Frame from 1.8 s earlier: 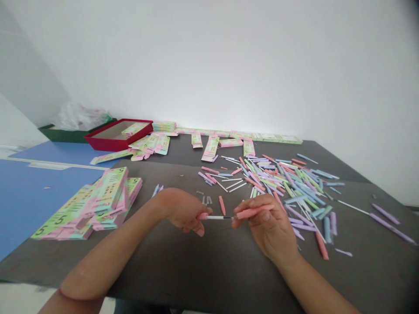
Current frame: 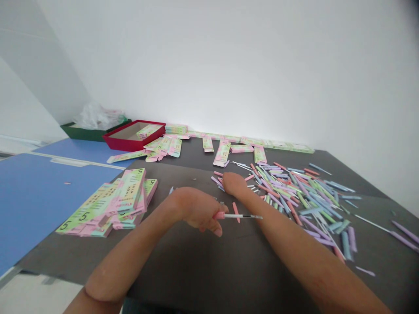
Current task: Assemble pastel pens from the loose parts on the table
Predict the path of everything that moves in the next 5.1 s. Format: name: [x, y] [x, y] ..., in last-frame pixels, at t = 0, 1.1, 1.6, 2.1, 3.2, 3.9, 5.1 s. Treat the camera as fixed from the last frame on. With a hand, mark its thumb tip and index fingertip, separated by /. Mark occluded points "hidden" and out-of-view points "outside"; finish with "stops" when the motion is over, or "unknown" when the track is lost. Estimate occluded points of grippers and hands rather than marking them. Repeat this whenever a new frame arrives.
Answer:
pink pen with white refill: [227, 215] [225, 213] [226, 213] [226, 213] [229, 223] [229, 224] [230, 227]
pink lower pen barrel: hidden [283, 211] [281, 215] [278, 216] [249, 225] [246, 226] [246, 230]
left hand: [218, 234]/[218, 227] [219, 232]/[218, 229] [219, 232]/[218, 230] [219, 233]/[220, 228] [222, 243]/[225, 233] [223, 245]/[227, 233] [224, 248]/[227, 236]
right hand: [220, 179]/[224, 180] [286, 213]/[285, 208] [283, 216]/[284, 213] [281, 218]/[282, 214] [247, 231]/[248, 223] [244, 240]/[248, 213] [246, 238]/[248, 226]

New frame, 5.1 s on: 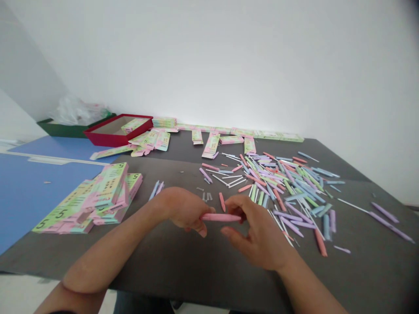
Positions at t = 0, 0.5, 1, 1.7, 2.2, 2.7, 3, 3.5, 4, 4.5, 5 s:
pink pen with white refill: [209, 216] [210, 217] [215, 216] [208, 212] [248, 197] [253, 196] [254, 196] [250, 198] [244, 201] [235, 208] [214, 208]
pink lower pen barrel: [226, 218] [225, 217] [223, 222] [218, 230] [241, 216] [244, 212] [245, 212] [242, 215] [241, 217] [235, 228] [217, 224]
right hand: [223, 225]/[226, 214] [226, 222]/[230, 224] [219, 225]/[220, 225] [207, 219]/[206, 216] [253, 167]/[251, 190] [262, 166]/[257, 186] [261, 167]/[256, 185] [256, 168]/[253, 187] [244, 175]/[243, 180] [237, 178]/[239, 171] [216, 179]/[217, 181]

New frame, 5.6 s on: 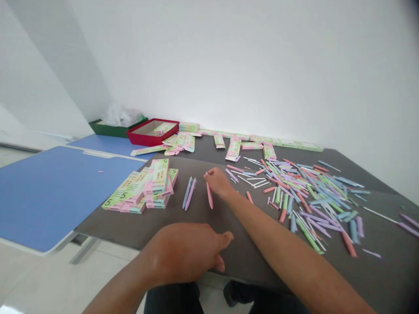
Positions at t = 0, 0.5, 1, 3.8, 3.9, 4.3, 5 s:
pink pen with white refill: [209, 189] [197, 194] [200, 188] stops
pink lower pen barrel: [211, 200] [193, 203] [207, 193] stops
purple upper pen barrel: [230, 174] [230, 174] [230, 174] [220, 211] [222, 215] [225, 218] [225, 225]
small purple pen plunger: hidden hidden hidden hidden [276, 203] [265, 201] [248, 198]
left hand: [217, 260]/[231, 242] [222, 269]/[232, 259] [225, 260]/[237, 237] [231, 222]/[238, 199] [233, 225]/[239, 197] [236, 231]/[239, 199] [232, 241]/[237, 208]
right hand: [207, 173]/[208, 174] [196, 182]/[200, 179] [232, 178]/[232, 180] [272, 186]/[268, 184] [279, 185]/[279, 188] [267, 195]/[268, 198] [249, 200]/[248, 200]

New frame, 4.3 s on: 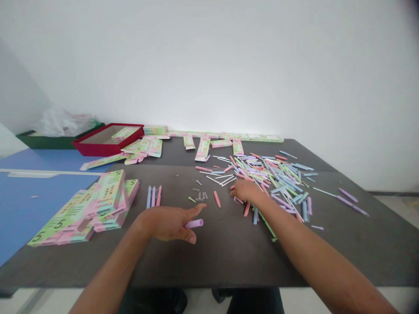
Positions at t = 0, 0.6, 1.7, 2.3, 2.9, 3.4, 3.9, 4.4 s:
purple upper pen barrel: [194, 224] [194, 233] [199, 241] [196, 243] [196, 247] [198, 252] [199, 255] [200, 257]
small purple pen plunger: [229, 201] [212, 201] [208, 200] stops
left hand: [194, 242]/[202, 204] [189, 254]/[199, 214] [189, 261]/[200, 222] [186, 261]/[199, 227] [185, 265]/[199, 232] [187, 268]/[200, 237] [189, 273]/[201, 240] [189, 275]/[201, 241]
right hand: [234, 193]/[235, 195] [214, 202]/[214, 203] [212, 206]/[212, 207] [216, 198]/[210, 189] [210, 199]/[205, 196] [211, 200]/[205, 197] [208, 207]/[216, 202] [210, 201]/[215, 200]

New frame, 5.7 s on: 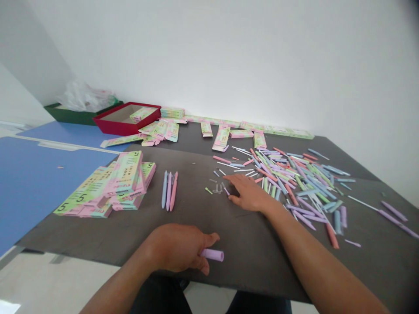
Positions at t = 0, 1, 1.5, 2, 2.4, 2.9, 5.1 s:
purple upper pen barrel: [213, 255] [214, 258] [213, 256] [216, 259] [217, 255] [214, 241] hidden
small purple pen plunger: [227, 191] [224, 188] [238, 178] [239, 182] [237, 184] [241, 221] [226, 225]
left hand: [206, 273]/[217, 241] [206, 276]/[220, 243] [206, 278]/[219, 243] [211, 283]/[223, 245] [213, 278]/[223, 242] [210, 264]/[221, 237] unknown
right hand: [230, 197]/[224, 178] [226, 192]/[218, 182] [241, 173]/[237, 177] [240, 175]/[238, 180] [237, 178]/[237, 181] [251, 210]/[246, 215] [234, 211]/[230, 220]

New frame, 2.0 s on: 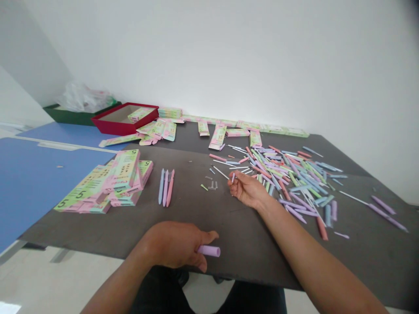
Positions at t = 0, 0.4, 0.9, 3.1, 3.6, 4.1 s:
purple upper pen barrel: [209, 250] [211, 247] [208, 233] hidden [186, 249] hidden
small purple pen plunger: [233, 178] [231, 180] [232, 213] [219, 217] [220, 203] [221, 194]
left hand: [204, 272]/[217, 238] [205, 267]/[217, 234] [204, 254]/[215, 230] unknown
right hand: [234, 172]/[232, 176] [232, 174]/[231, 178] [240, 202]/[236, 207] [225, 204]/[222, 213] [219, 198]/[219, 196] [241, 180]/[238, 175]

